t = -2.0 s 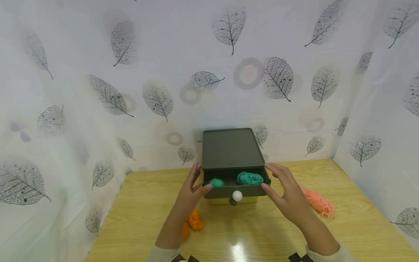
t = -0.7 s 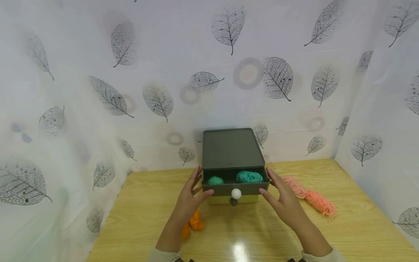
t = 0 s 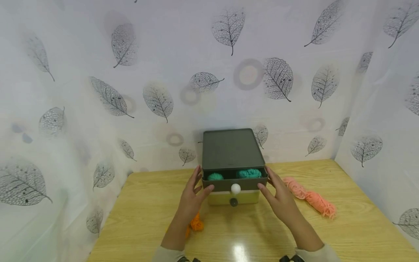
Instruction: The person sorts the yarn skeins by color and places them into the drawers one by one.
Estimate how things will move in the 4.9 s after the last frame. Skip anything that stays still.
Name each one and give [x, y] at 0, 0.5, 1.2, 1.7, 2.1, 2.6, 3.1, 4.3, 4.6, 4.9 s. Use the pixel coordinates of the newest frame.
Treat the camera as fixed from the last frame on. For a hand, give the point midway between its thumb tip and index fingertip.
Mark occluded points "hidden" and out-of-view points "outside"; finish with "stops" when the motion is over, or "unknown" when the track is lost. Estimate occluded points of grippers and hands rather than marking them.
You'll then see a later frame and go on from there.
left hand: [206, 176] [206, 174] [207, 172] [207, 171] [207, 171] [207, 171] [206, 171] [207, 167] stops
right hand: [263, 175] [261, 173] [259, 171] [260, 171] [260, 171] [260, 172] [261, 173] [247, 193] [240, 194] [237, 195]

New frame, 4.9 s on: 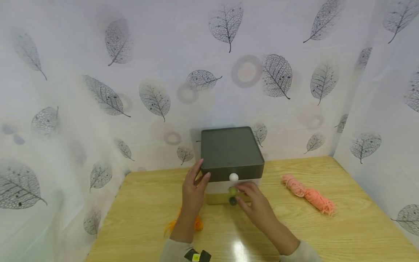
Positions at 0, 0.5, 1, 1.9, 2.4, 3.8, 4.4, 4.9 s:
white drawer with yellow-green knob: [233, 186] [233, 186] [233, 187] [233, 190] [234, 192] [235, 197] stops
right hand: [236, 194] [232, 194] [232, 193] [233, 197] [233, 202] [233, 212] [233, 213] [240, 210]

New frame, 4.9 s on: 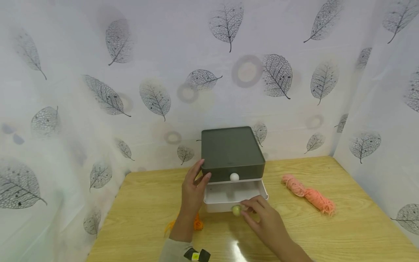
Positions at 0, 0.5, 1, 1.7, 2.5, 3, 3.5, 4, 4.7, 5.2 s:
right hand: [241, 210] [252, 202] [266, 197] [281, 195] [296, 195] [306, 196] [313, 196] [315, 198] [317, 200] [320, 199]

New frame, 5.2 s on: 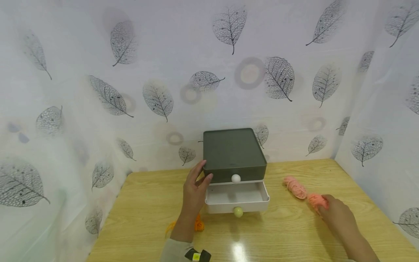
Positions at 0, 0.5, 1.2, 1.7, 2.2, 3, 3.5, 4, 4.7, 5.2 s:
coral pink yarn skein: [321, 204] [323, 198] [316, 193] [304, 192] [291, 192] [270, 191] [256, 191] [244, 193] [229, 195] [223, 196]
right hand: [321, 201] [322, 194] [313, 190] [302, 191] [288, 189] [268, 190] [253, 189] [242, 192] [226, 194] [221, 195]

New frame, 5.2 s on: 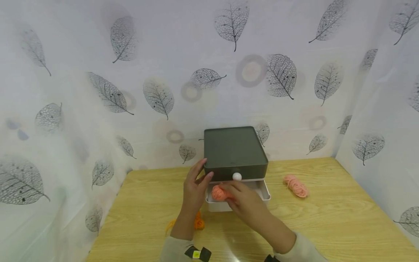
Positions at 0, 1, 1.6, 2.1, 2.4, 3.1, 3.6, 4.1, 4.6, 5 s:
right hand: [222, 193] [218, 197] [218, 196] [217, 197] [218, 198] [225, 195] [236, 192] [248, 189] [260, 187] [270, 185]

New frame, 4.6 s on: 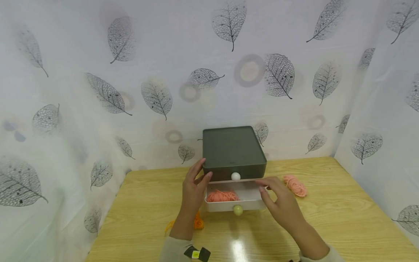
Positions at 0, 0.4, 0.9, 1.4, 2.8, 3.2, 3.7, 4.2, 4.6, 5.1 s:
right hand: [259, 186] [268, 185] [277, 183] [283, 183] [290, 186] [289, 185] [289, 187] [292, 188] [293, 186] [291, 182]

